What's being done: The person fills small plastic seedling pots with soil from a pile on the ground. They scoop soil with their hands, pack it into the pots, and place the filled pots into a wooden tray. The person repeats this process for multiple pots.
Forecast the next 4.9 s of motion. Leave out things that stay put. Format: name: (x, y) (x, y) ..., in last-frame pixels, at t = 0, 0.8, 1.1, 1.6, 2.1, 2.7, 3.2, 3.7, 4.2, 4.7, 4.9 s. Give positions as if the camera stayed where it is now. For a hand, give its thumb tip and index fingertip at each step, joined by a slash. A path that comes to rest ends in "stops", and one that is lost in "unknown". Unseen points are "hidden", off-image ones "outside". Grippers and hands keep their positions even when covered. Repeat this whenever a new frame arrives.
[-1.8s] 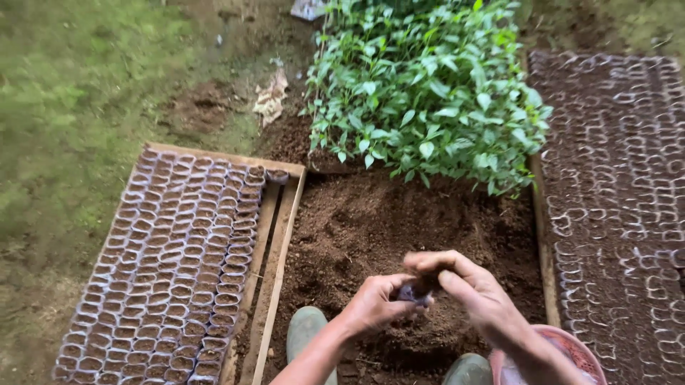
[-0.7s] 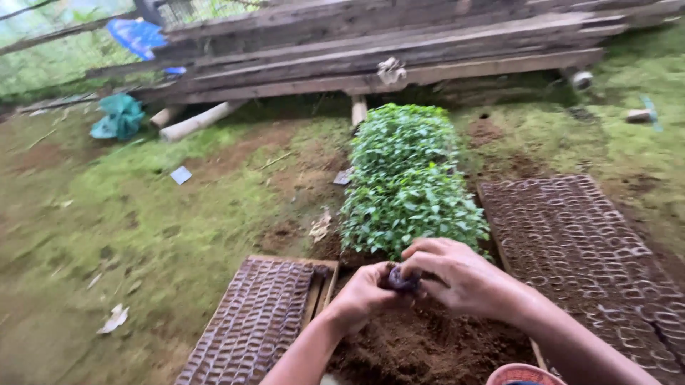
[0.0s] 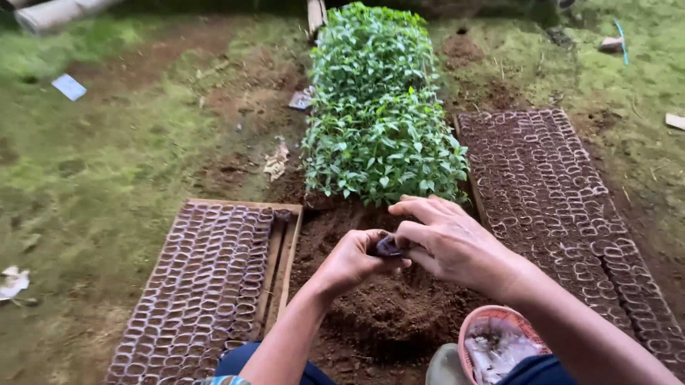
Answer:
small plastic seedling pot: (389, 247) (373, 240) (376, 241) (391, 259) (396, 258) (379, 246) (382, 249) (383, 255) (381, 250) (384, 261) (385, 269)
left hand: (407, 269)/(406, 250) (380, 249)/(386, 233) (390, 256)/(392, 235) (405, 275)/(405, 254) (410, 277)/(412, 259) (399, 260)/(398, 245) (395, 264)/(398, 249) (397, 271)/(398, 258) (395, 268)/(398, 250) (372, 255)/(400, 237) (377, 283)/(400, 264)
right hand: (405, 255)/(400, 244) (390, 312)/(382, 292) (399, 262)/(393, 266) (433, 195)/(420, 204) (418, 202)/(407, 216) (413, 255)/(376, 253) (423, 260)/(378, 250) (413, 264)/(385, 259) (394, 258)/(391, 252) (406, 247)/(392, 254) (404, 254)/(387, 259)

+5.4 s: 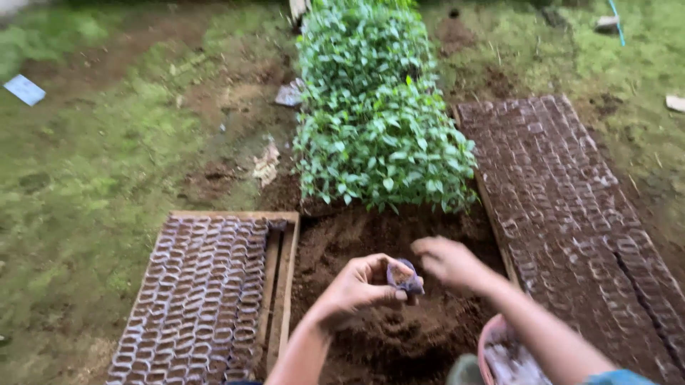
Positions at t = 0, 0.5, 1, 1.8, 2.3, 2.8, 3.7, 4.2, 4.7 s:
small plastic seedling pot: (404, 276) (384, 265) (388, 270) (405, 287) (392, 275) (401, 285) (401, 283) (397, 280) (396, 278)
left hand: (405, 296)/(411, 274) (400, 285)/(396, 266) (404, 289)/(403, 265) (422, 309)/(421, 283) (409, 298)/(408, 276) (413, 310)/(414, 285) (411, 304)/(412, 282) (413, 300)/(415, 282) (412, 299)/(417, 282)
right hand: (423, 260)/(413, 248) (412, 323)/(413, 304) (431, 243)/(423, 249) (422, 240)/(403, 257) (434, 275)/(402, 274) (442, 280)/(415, 278) (452, 276)/(409, 273) (418, 296)/(401, 283) (440, 292)/(391, 279)

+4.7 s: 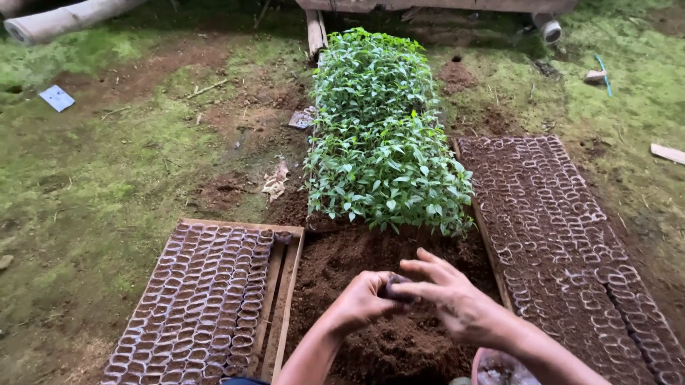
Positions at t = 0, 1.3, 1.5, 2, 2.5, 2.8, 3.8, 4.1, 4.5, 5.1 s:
small plastic seedling pot: (399, 288) (389, 276) (393, 278) (408, 291) (406, 290) (400, 290) (396, 287) (391, 289) (395, 288) (402, 299)
left hand: (413, 308)/(418, 293) (391, 289)/(401, 270) (401, 292)/(407, 275) (415, 307)/(421, 294) (413, 307)/(419, 284) (407, 304)/(415, 282) (408, 307)/(413, 288) (408, 301)/(409, 294) (407, 306)/(410, 294) (413, 327)/(417, 301)
right hand: (439, 304)/(394, 288) (411, 340)/(404, 334) (407, 304)/(403, 310) (445, 242)/(433, 241) (431, 254)/(411, 254) (444, 294)/(395, 282) (438, 294)/(395, 283) (439, 304)/(387, 285) (418, 299)/(410, 292) (417, 293)/(411, 287)

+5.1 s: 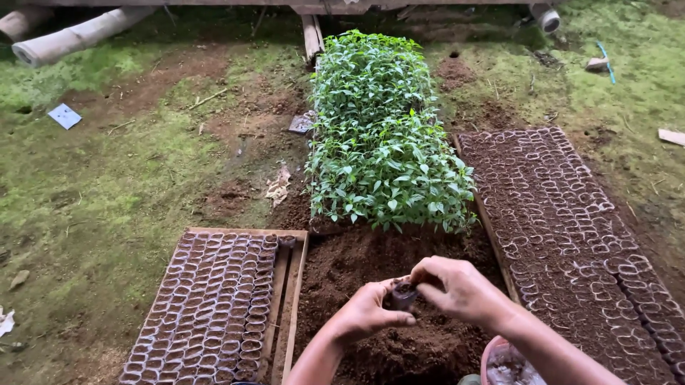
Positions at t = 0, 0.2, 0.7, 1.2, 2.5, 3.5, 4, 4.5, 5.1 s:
small plastic seedling pot: (402, 296) (413, 302) (407, 321) (399, 293) (382, 273) (406, 295) (407, 297) (401, 293) (396, 305)
left hand: (414, 323)/(418, 298) (405, 324)/(423, 299) (393, 326)/(420, 302) (405, 312)/(412, 290) (387, 285)/(395, 265) (417, 312)/(423, 291) (416, 316)/(424, 290) (409, 312)/(417, 287) (411, 317)/(417, 304)
right hand: (417, 289)/(411, 284) (421, 285)/(413, 286) (419, 300)/(417, 301) (435, 295)/(398, 288) (411, 345)/(399, 320) (443, 230)/(417, 246) (434, 253)/(396, 269) (429, 300)/(404, 263) (412, 323)/(391, 296)

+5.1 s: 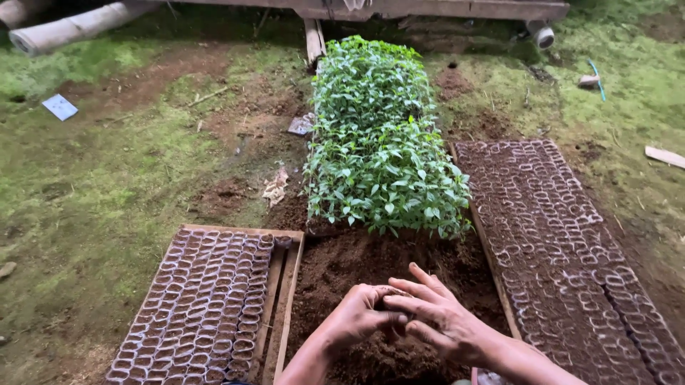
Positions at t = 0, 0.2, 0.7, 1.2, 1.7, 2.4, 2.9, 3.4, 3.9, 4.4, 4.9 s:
small plastic seedling pot: (394, 307) (396, 298) (386, 302) (399, 289) (408, 328) (394, 298) (381, 275) (383, 275) (392, 286) (395, 292) (388, 302)
left hand: (408, 320)/(415, 307) (406, 318)/(414, 289) (404, 314)/(410, 303) (406, 313)/(411, 271) (397, 328)/(405, 310) (401, 315)/(409, 293) (385, 285)/(390, 267) (391, 287)/(394, 266) (402, 297)/(405, 281) (399, 308)/(405, 285) (396, 307)/(399, 301)
right hand: (409, 325)/(389, 298) (420, 310)/(401, 272) (434, 325)/(387, 295) (412, 301)/(408, 290) (425, 301)/(418, 311) (441, 311)/(390, 289) (416, 269)/(389, 257) (405, 332)/(403, 328) (417, 270)/(410, 264) (421, 284)/(386, 274) (430, 308)/(379, 286)

